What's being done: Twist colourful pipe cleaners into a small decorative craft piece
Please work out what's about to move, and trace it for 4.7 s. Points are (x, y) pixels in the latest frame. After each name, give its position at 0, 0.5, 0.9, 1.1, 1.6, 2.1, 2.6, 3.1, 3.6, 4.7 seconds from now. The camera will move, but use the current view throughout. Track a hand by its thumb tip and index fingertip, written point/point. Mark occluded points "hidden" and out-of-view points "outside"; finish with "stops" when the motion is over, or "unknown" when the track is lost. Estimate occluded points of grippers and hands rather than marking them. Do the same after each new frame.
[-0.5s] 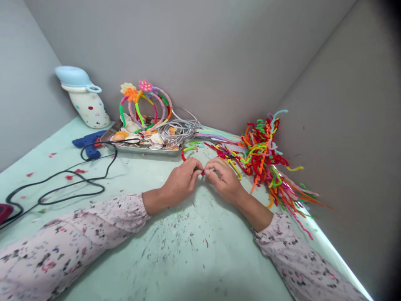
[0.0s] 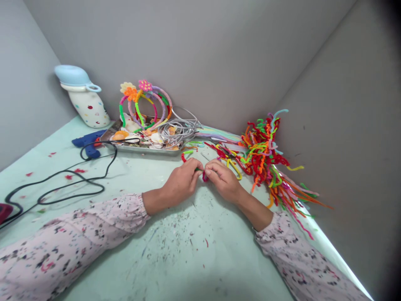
magenta pipe cleaner: (204, 176) (206, 178) (206, 178) (206, 178) (209, 175) (212, 170) (221, 173) (228, 190) (232, 185) (220, 159)
headband partly wrapped in green and red: (199, 170) (199, 169) (198, 169) (199, 169) (196, 164) (190, 160) (189, 159) (195, 164) (196, 166) (197, 169)
left hand: (199, 172)/(202, 173) (199, 172)/(202, 172) (199, 172)/(203, 172) (200, 172)/(203, 172) (199, 168)/(202, 169) (195, 162)/(197, 161) (194, 160)/(195, 160) (200, 168)/(201, 166) (199, 168)/(201, 169) (199, 171)/(202, 171)
right hand: (206, 170)/(206, 176) (206, 170)/(205, 177) (206, 170)/(205, 177) (206, 170)/(206, 178) (212, 168)/(211, 166) (207, 178)/(210, 171) (199, 181)/(199, 180) (208, 170)/(207, 164) (206, 171)/(206, 168) (205, 171)/(205, 172)

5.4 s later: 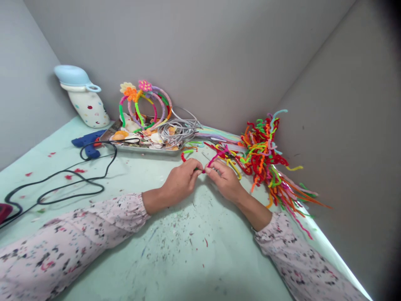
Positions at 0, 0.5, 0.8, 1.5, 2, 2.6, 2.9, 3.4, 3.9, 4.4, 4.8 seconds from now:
magenta pipe cleaner: (212, 160) (211, 158) (208, 155) (208, 154) (206, 156) (207, 162) (207, 162) (204, 171) stops
right hand: (207, 169)/(209, 176) (206, 169)/(211, 177) (207, 170)/(210, 166) (204, 171)/(206, 169) (204, 171)/(205, 169) (203, 172)/(204, 171) (205, 172)/(204, 169) (204, 171)/(204, 173) stops

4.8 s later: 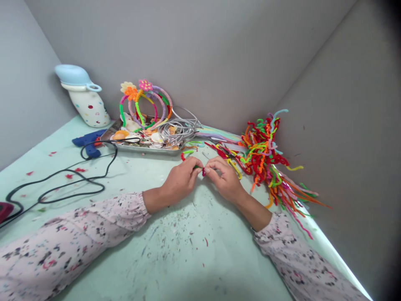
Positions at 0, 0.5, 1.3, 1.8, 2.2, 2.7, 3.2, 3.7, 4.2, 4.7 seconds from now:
magenta pipe cleaner: (204, 172) (204, 165) (206, 182) (213, 194) (230, 184) (224, 156) (219, 154) (213, 156) (211, 156) (208, 158)
left hand: (199, 170)/(202, 170) (196, 162)/(199, 163) (199, 167)/(202, 168) (201, 167)/(204, 169) (201, 168)/(203, 169) (201, 169)/(204, 171) (201, 169)/(203, 170) (201, 171)/(203, 171) stops
right hand: (206, 169)/(205, 173) (206, 174)/(203, 169) (209, 167)/(209, 162) (207, 171)/(206, 166) (207, 170)/(206, 168) (205, 171)/(209, 172) (207, 169)/(210, 172) (207, 168)/(209, 173) stops

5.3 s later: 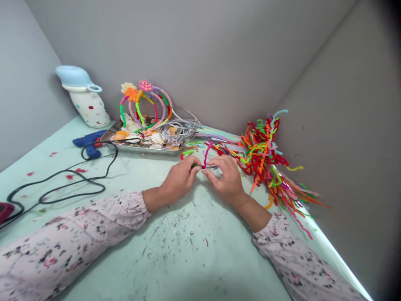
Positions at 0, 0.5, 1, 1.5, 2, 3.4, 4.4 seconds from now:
magenta pipe cleaner: (206, 156) (205, 156) (202, 157) (203, 158) (205, 165) (205, 166) (206, 175)
right hand: (205, 170)/(208, 165) (205, 170)/(206, 168) (205, 171)/(205, 168) (205, 171)/(204, 170) (206, 169)/(204, 174) (208, 171)/(207, 166) (207, 171)/(207, 168)

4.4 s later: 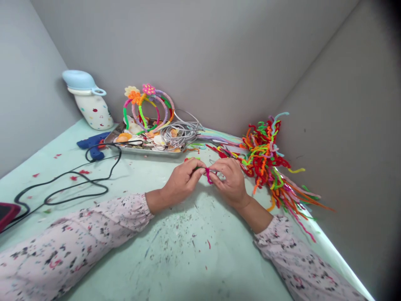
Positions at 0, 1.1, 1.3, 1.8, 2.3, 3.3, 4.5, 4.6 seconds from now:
magenta pipe cleaner: (209, 177) (215, 198) (218, 201) (231, 192) (230, 169) (218, 160) (211, 152) (211, 152)

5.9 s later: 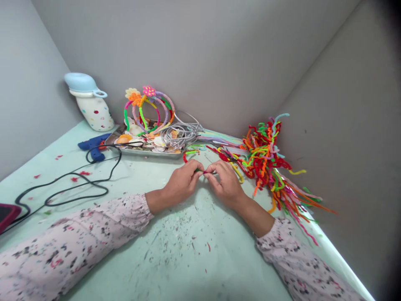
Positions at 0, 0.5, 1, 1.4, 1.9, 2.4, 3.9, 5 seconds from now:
magenta pipe cleaner: (206, 172) (206, 172) (206, 172) (206, 176) (207, 172) (207, 174) (216, 194) (229, 170)
right hand: (207, 174)/(207, 174) (206, 174)/(206, 174) (206, 174)/(206, 174) (207, 173)/(206, 177) (212, 174)/(208, 169) (211, 173)/(209, 166) (210, 176)/(208, 172) (206, 177)/(209, 176)

